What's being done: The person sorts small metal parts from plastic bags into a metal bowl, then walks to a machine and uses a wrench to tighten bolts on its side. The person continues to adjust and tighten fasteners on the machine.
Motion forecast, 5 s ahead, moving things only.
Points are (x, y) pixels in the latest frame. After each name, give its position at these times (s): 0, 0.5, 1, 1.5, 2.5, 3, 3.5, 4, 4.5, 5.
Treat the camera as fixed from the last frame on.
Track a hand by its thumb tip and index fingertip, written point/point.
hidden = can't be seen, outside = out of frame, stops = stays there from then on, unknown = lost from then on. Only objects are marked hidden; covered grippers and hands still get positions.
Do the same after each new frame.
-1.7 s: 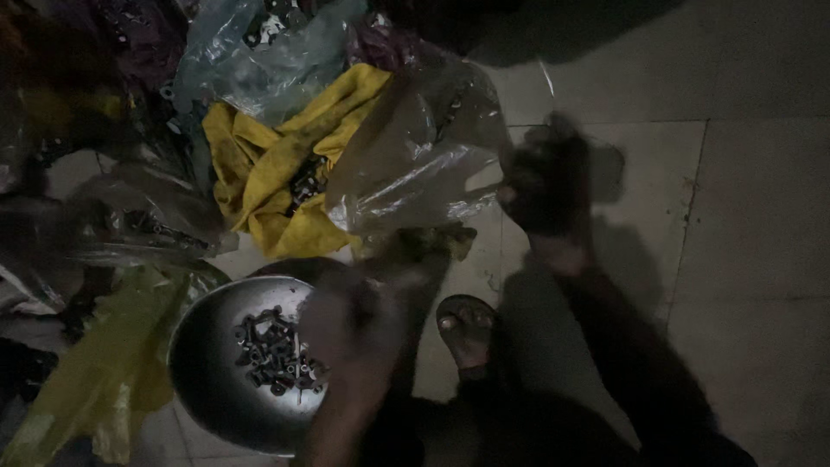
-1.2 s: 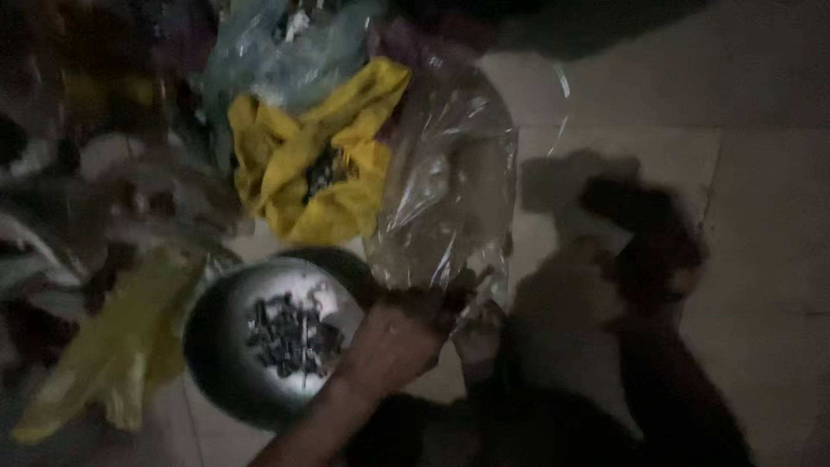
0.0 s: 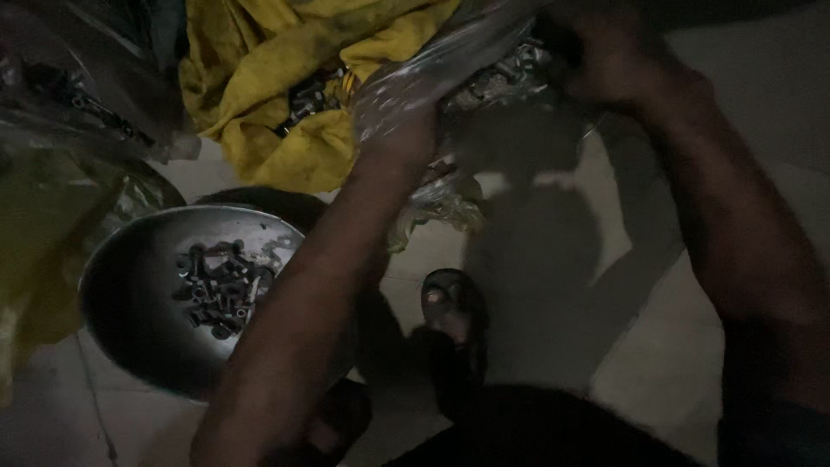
clear plastic bag of nuts and bolts: (486, 71) (504, 51) (511, 76) (513, 54) (501, 65) (530, 69) (512, 71) (543, 71) (506, 58) (515, 68)
yellow cloth bag: (298, 91) (298, 91) (298, 91) (298, 91) (298, 91) (298, 91) (298, 91) (298, 91) (282, 37) (302, 56)
left hand: (426, 96)/(432, 76) (440, 66)/(440, 69) (491, 64)/(468, 58) outside (475, 6)/(457, 10) (520, 26)/(505, 21) (492, 169)/(493, 135) (513, 157)/(509, 133) outside outside
right hand: (524, 81)/(511, 5) (542, 77)/(510, 8) (510, 69)/(505, 29) (511, 56)/outside (499, 63)/(499, 18) (577, 91)/(588, 78) (535, 122)/(536, 90) (507, 166)/(515, 133) (501, 52)/outside (503, 99)/(499, 40)

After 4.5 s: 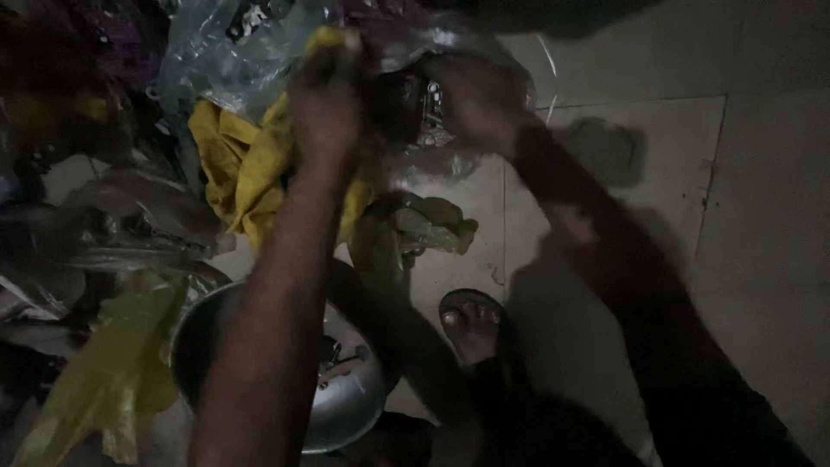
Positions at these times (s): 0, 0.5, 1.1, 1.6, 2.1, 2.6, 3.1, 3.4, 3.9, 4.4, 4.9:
clear plastic bag of nuts and bolts: (434, 104) (450, 107) (475, 128) (518, 90) stops
yellow cloth bag: (266, 149) (271, 161) (281, 168) (278, 156) (279, 180) (175, 171) stops
light blue plastic bag of washers: (240, 49) (240, 49) (240, 49) (240, 49) (240, 49) (240, 49) (215, 42) (243, 43) (227, 43) (279, 40) (281, 45)
left hand: (360, 34)/(364, 42) (386, 58)/(380, 54) (230, 227)/(249, 237) (327, 206)/(330, 189) (284, 200)/(289, 171) (251, 303)/(257, 245) (345, 256)/(349, 243) (363, 285)/(376, 277) (366, 228)/(339, 172) (332, 187)/(320, 139) (318, 193)/(305, 147)
right hand: (438, 98)/(406, 56) (459, 131)/(439, 87) (504, 150)/(502, 99) (362, 204)/(321, 170) (413, 230)/(406, 208) (321, 144)/(285, 76) (283, 24)/(283, 20) (313, 16)/(306, 11) (265, 25)/(262, 11) (362, 59)/(354, 40) (383, 126)/(371, 95)

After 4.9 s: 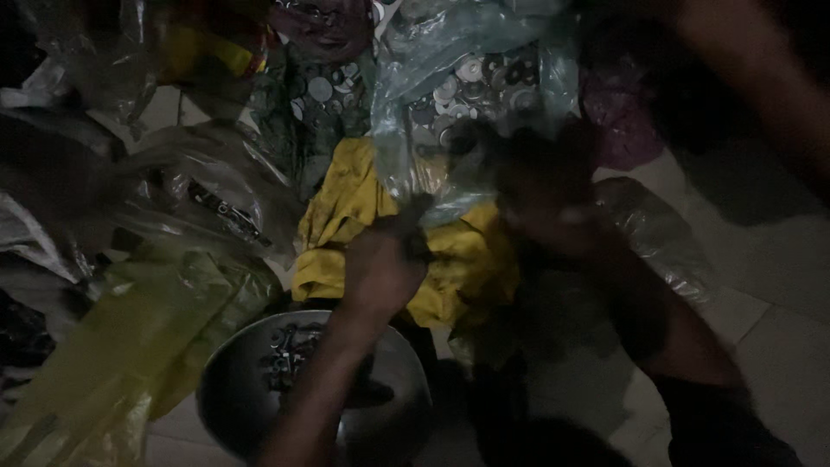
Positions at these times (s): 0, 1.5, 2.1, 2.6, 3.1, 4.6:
light blue plastic bag of washers: (473, 101) (463, 94) (449, 94) (451, 92) stops
left hand: (419, 239)/(427, 191) (403, 159)/(365, 64) (384, 146)/(344, 45) (380, 147)/(346, 67) (379, 126)/(329, 29) (447, 359)/(435, 290)
right hand: (496, 193)/(496, 157) (465, 203)/(448, 155) (444, 152)/(428, 102) (409, 69)/(399, 27) (431, 122)/(422, 30) (471, 146)/(457, 128)

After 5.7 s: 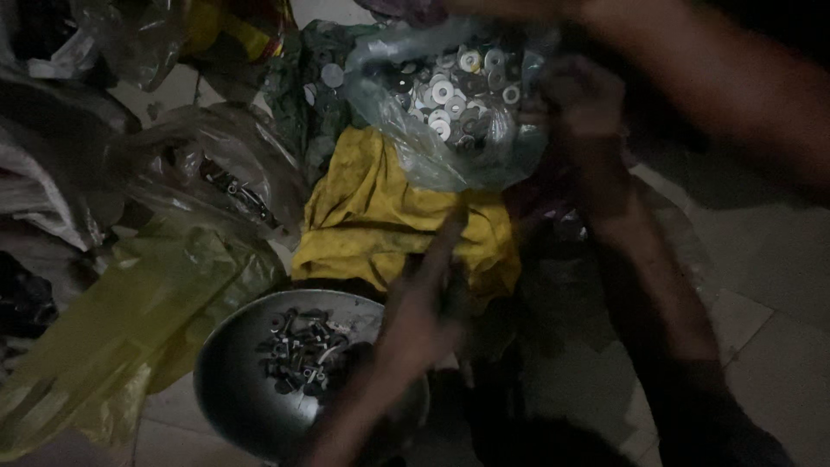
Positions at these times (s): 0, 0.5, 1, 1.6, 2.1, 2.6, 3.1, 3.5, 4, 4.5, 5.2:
light blue plastic bag of washers: (451, 101) (454, 120) (461, 144) (465, 142) (460, 144) (457, 145) (433, 149) (468, 152) (461, 140) stops
left hand: (464, 289)/(457, 218) (427, 227)/(429, 191) (462, 263)/(461, 234) (450, 268)/(461, 212) (458, 267)/(467, 217) (451, 265)/(461, 218) (443, 264)/(452, 218) (451, 258)/(459, 209) (449, 243)/(458, 213) (442, 250)/(448, 226) (442, 245)/(449, 223)
right hand: (544, 65)/(536, 60) (541, 146)/(555, 120) (532, 113)/(553, 79) (558, 97)/(557, 92) (531, 139)/(558, 72) (518, 146)/(566, 83) (471, 183)/(493, 132) (556, 143)/(594, 96) (462, 184)/(440, 155) (446, 188)/(450, 140) (449, 152)/(461, 108)

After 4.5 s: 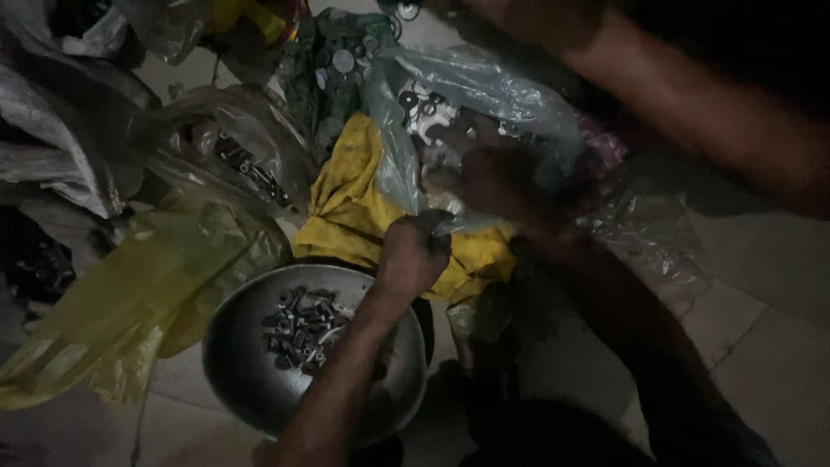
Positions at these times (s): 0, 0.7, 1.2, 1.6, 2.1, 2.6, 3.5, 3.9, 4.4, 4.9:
light blue plastic bag of washers: (467, 130) (468, 131) (469, 131) (468, 128) (474, 118) (474, 123) (505, 128) (460, 134) stops
dark green plastic bag of washers: (331, 71) (331, 71) (331, 71) (331, 71) (331, 71) (331, 71) (331, 71) (331, 71) (331, 71) (353, 81)
left hand: (443, 237)/(449, 214) (444, 232)/(451, 211) (447, 230)/(452, 210) (447, 231)/(450, 208) (453, 225)/(455, 208) (464, 211)/(467, 191) (508, 228)/(504, 201) (497, 238)/(490, 187) (342, 255)/(323, 210) (345, 172)/(339, 174)
right hand: (448, 176)/(454, 130) (452, 142)/(465, 100) (452, 125)/(454, 94) (466, 168)/(460, 129) (429, 145)/(429, 116) (437, 134)/(430, 92) (342, 35)/(352, 24) (363, 102)/(350, 71) (389, 187)/(384, 168) (396, 175)/(373, 145)

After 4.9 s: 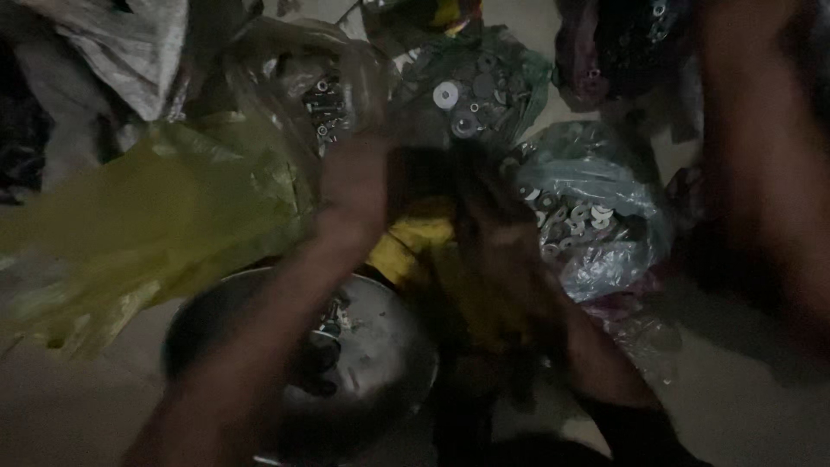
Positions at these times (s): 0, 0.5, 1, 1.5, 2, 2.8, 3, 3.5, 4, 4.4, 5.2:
small metal nut: hidden (478, 110) (499, 121) (521, 133) (560, 145) (595, 64) (578, 52) (582, 41) (599, 70) hidden hidden
shiny flat washer: hidden hidden hidden hidden (553, 207) (573, 147) (560, 139) (554, 132) (564, 157) (558, 167) hidden
left hand: (405, 177)/(397, 175) (409, 206)/(401, 191) (392, 213)/(393, 197) (403, 307)/(389, 238) (423, 327)/(428, 286) (421, 338)/(421, 297) (420, 339)/(422, 303) (416, 338)/(418, 301) (424, 339)/(430, 305) (430, 348)/(437, 309) (351, 269)/(355, 248)
right hand: (462, 208)/(459, 172) (494, 120)/(495, 107) (488, 135)/(485, 107) (522, 139)/(523, 130) (571, 154)/(553, 127) (600, 85)/(580, 45) (590, 75)/(571, 39) (584, 67)/(573, 36) (581, 103)/(593, 75) (613, 123)/(593, 102) (403, 212)/(395, 169)

